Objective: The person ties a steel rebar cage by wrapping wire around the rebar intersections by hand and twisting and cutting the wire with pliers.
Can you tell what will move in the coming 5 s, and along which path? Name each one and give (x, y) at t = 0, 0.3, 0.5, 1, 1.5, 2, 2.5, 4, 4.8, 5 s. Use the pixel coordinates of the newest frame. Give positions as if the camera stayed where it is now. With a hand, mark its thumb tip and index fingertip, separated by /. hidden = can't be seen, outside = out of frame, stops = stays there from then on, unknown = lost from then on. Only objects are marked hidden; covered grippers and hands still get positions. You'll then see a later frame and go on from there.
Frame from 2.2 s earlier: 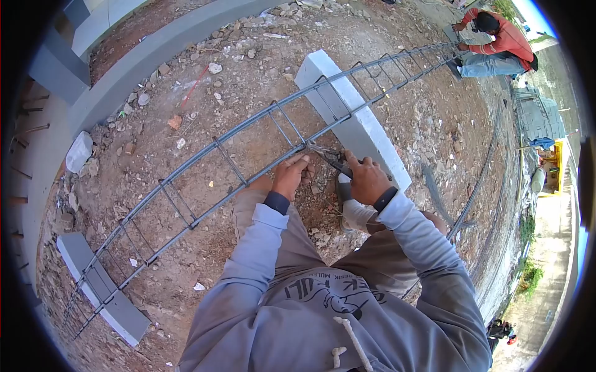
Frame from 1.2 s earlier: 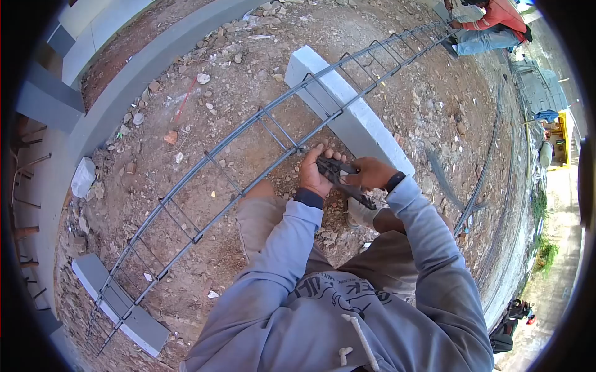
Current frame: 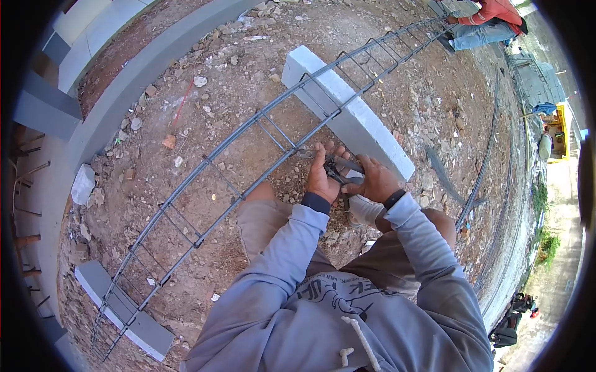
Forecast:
dark steel pliers: (335, 166) (337, 158) (339, 158) (337, 162) (342, 159) (340, 159) (339, 169) (325, 189) (322, 185) (322, 183)
left hand: (316, 146)/(330, 145) (314, 139)/(331, 141) (314, 139)/(332, 142) (318, 144)/(335, 152) (322, 142)/(335, 147) (324, 141)/(336, 149) (322, 151)/(334, 150) (306, 158)/(312, 160) (296, 165)/(303, 166) (296, 165)/(303, 165)
right hand: (347, 191)/(359, 161) (358, 170)/(365, 148) (362, 168)/(365, 157) (356, 177)/(361, 177) (360, 176)/(370, 154) (362, 168)/(366, 159) (352, 190)/(358, 185) (331, 201)/(344, 198) (325, 202)/(330, 197) (326, 202)/(335, 196)

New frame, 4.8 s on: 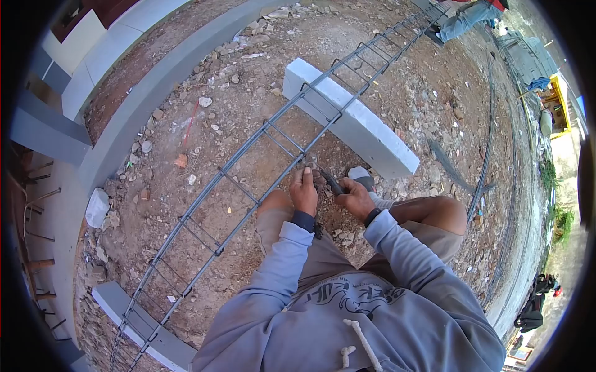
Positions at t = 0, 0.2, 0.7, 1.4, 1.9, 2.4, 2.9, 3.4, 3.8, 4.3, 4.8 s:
dark steel pliers: (332, 184) (332, 183) (331, 188) (329, 187) (331, 190) (349, 169) (340, 166) (373, 138) (386, 126) (385, 132) (385, 132)
thin tie wire: hidden hidden hidden hidden hidden hidden hidden hidden (383, 131) (379, 130) (346, 133)
left hand: (306, 169)/(313, 169) (306, 169)/(312, 168) (313, 162)/(321, 163) (316, 161)/(320, 160) (318, 160)/(321, 162) (332, 137)/(338, 135) (323, 145)/(329, 153) (368, 120)/(368, 127) (379, 121)/(378, 126) (376, 119)/(374, 123) (343, 130)/(336, 131)
right hand: (337, 200)/(341, 195) (338, 199)/(345, 193) (335, 202)/(344, 190) (331, 211)/(340, 219) (337, 210)/(339, 207) (355, 191)/(361, 177) (351, 189)/(357, 170) (387, 152)/(383, 141) (400, 142)/(400, 122) (386, 134)/(377, 128) (351, 128)/(344, 126)

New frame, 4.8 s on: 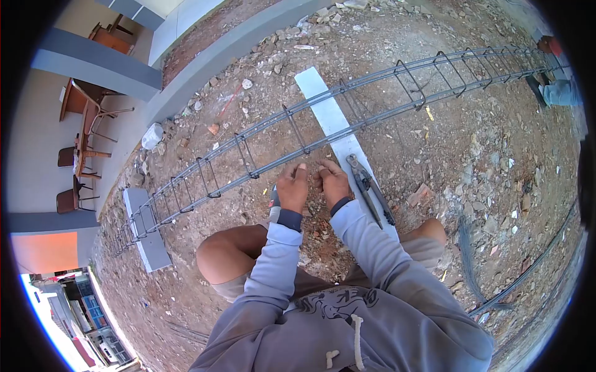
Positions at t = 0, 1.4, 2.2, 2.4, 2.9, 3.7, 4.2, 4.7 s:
thin tie wire: (310, 170) (303, 156) (310, 157) (308, 154) (305, 156) stops
left hand: (301, 167)/(300, 165) (297, 154)/(302, 157) (303, 154)/(307, 155) (304, 151)/(307, 151) (304, 153)/(306, 156) (295, 144)/(304, 153) (296, 143)/(305, 152) (299, 147)/(304, 152)
right hand: (321, 168)/(317, 162) (304, 153)/(310, 156) (308, 148)/(317, 157) (308, 147)/(313, 158) (304, 148)/(305, 157) stops

